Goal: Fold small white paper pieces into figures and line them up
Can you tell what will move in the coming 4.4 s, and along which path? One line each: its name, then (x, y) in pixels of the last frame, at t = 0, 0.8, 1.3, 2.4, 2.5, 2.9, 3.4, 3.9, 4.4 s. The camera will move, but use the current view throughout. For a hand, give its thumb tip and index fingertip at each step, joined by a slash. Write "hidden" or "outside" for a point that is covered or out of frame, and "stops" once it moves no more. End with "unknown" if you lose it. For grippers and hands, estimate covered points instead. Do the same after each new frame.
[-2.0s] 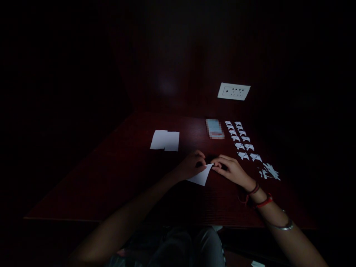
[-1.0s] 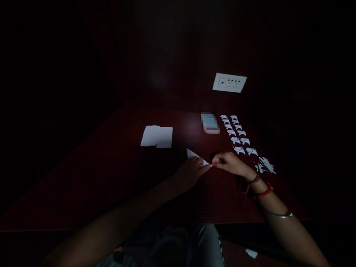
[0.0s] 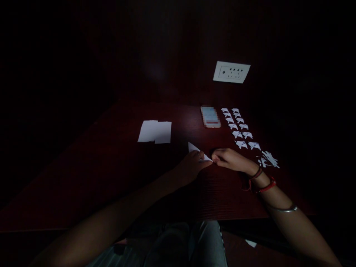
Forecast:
right hand: (216, 162)/(217, 163) (217, 161)/(217, 163) (216, 161)/(217, 163) (214, 161)/(213, 161) (214, 160)/(213, 162) (213, 160)/(213, 161) (211, 159)/(211, 160) (211, 159)/(210, 159) (210, 155)/(210, 156)

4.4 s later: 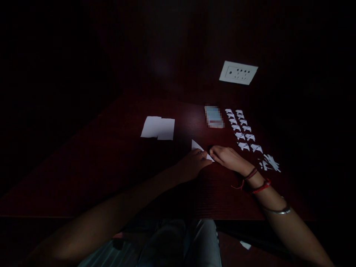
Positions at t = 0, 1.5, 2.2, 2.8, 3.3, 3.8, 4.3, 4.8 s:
white paper piece: (200, 149) (202, 147) (204, 152) (202, 157) (204, 154) (200, 154) (205, 161) (205, 160)
left hand: (207, 166)/(213, 164) (238, 163)/(246, 157) (199, 158)/(202, 150) (197, 160)/(203, 152) (200, 160)/(203, 152) (197, 150)/(200, 139) (197, 168)/(202, 159) (195, 171)/(202, 163)
right hand: (212, 154)/(212, 156) (283, 161)/(278, 161) (210, 156)/(206, 150) (210, 159)/(206, 155) (211, 155)/(207, 153) (212, 151)/(210, 148) (209, 152)/(210, 141) (207, 154)/(202, 152)

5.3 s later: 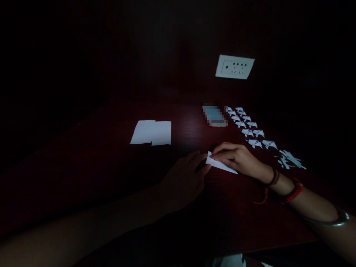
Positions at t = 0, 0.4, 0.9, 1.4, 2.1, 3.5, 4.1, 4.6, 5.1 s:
right hand: (220, 160)/(209, 160) (219, 161)/(209, 161) (220, 162)/(212, 160) (221, 161)/(212, 158) (226, 161)/(215, 156) (222, 156)/(220, 147) (221, 156)/(218, 150) (223, 164)/(214, 164) (223, 168)/(215, 168)

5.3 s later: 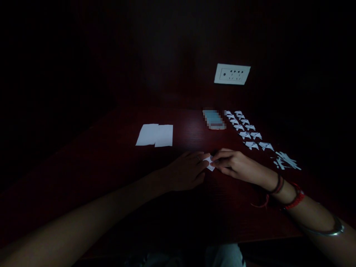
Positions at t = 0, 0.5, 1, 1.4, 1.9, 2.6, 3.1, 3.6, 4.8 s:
left hand: (205, 175)/(210, 164) (204, 176)/(211, 166) (197, 174)/(213, 170) (199, 175)/(217, 173) (198, 175)/(216, 173) (196, 177)/(211, 167) (198, 175)/(210, 167) (198, 175)/(210, 167) (203, 168)/(203, 160)
right hand: (219, 168)/(213, 170) (220, 168)/(213, 170) (220, 168)/(213, 169) (222, 169)/(214, 171) (221, 169)/(212, 170) (221, 159)/(209, 159) (220, 161)/(209, 159) (226, 161)/(214, 158) (211, 168)/(209, 162)

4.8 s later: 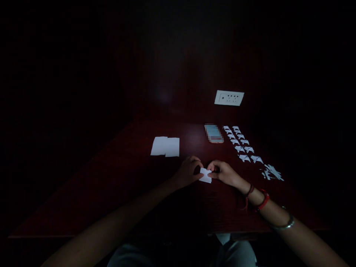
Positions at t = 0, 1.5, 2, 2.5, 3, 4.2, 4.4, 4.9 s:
white paper piece: (206, 175) (208, 166) (209, 169) (199, 161) (203, 166) (206, 168) (204, 165) (203, 161)
left hand: (203, 174)/(203, 168) (203, 166)/(205, 165) (206, 166)/(208, 167) (193, 155)/(194, 158) (197, 161)/(198, 163) (203, 163)/(205, 164) (200, 160)/(201, 161) (198, 158)/(199, 159)
right hand: (209, 175)/(207, 171) (212, 163)/(210, 164) (212, 166)/(211, 168) (213, 164)/(211, 159) (211, 163)/(209, 163) (212, 167)/(211, 168) (214, 166)/(213, 167) (211, 161)/(210, 163)

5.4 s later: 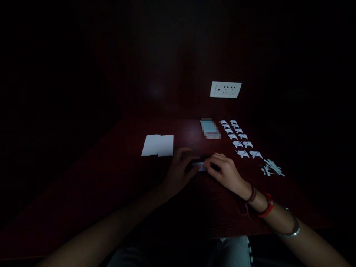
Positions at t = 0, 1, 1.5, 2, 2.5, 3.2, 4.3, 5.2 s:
white paper piece: (200, 166) (196, 167) (202, 170) (201, 165) (200, 165) (200, 167) (200, 176) (197, 178)
left hand: (197, 165)/(199, 159) (190, 158)/(191, 161) (197, 174)/(204, 162) (197, 171)/(201, 162) (196, 170)/(199, 163) (191, 162)/(191, 164) (192, 169)/(194, 168) (179, 172)/(189, 174)
right hand: (207, 166)/(205, 168) (210, 165)/(207, 157) (209, 164)/(208, 159) (205, 174)/(202, 161) (205, 168)/(204, 162) (209, 167)/(204, 161) (212, 169)/(203, 170) (210, 179)/(200, 173)

